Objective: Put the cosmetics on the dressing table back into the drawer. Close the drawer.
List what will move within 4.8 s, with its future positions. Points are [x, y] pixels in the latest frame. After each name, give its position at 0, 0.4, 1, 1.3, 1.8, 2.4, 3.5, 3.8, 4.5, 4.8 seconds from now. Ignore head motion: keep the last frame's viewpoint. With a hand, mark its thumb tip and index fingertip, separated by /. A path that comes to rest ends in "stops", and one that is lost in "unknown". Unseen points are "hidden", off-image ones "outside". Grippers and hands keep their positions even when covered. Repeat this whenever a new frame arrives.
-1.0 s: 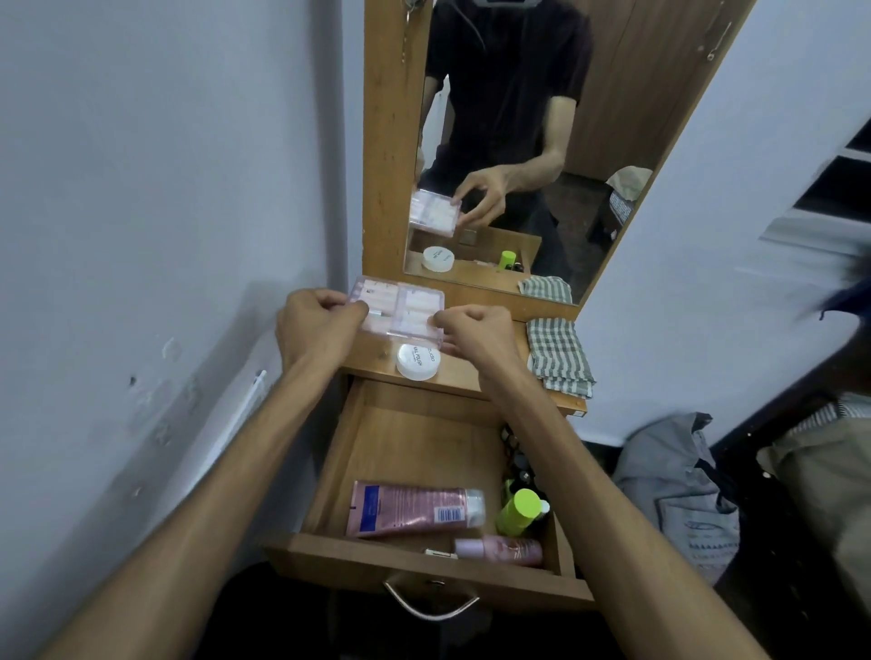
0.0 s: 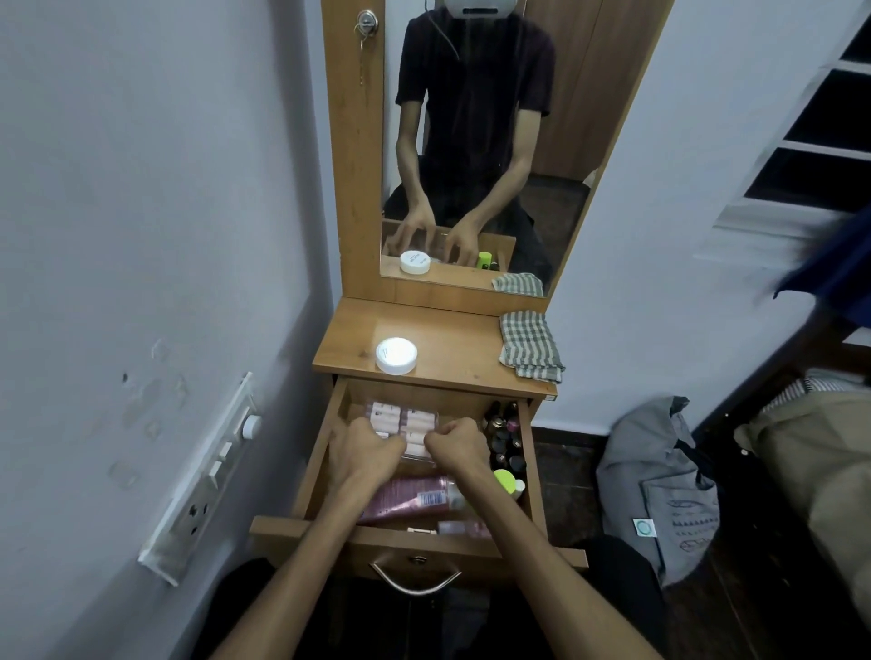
small round white cream jar: [396, 355] [396, 355] [396, 355] [402, 351] [431, 383] [465, 440] [463, 458] stops
left hand: [403, 434]/[397, 437] [397, 450]/[379, 442] [400, 382]/[379, 353] [415, 356]/[387, 326] [445, 394]/[424, 362] [466, 453]/[454, 429] [402, 477]/[404, 463] [378, 513]/[379, 504] [333, 524]/[304, 497] [333, 525]/[288, 492]
right hand: [430, 442]/[427, 450] [411, 443]/[418, 442] [426, 377]/[423, 372] [424, 363]/[419, 343] [452, 384]/[442, 371] [470, 444]/[469, 437] [475, 474]/[467, 457] [481, 510]/[475, 487] [522, 548]/[525, 516] [530, 551]/[546, 515]

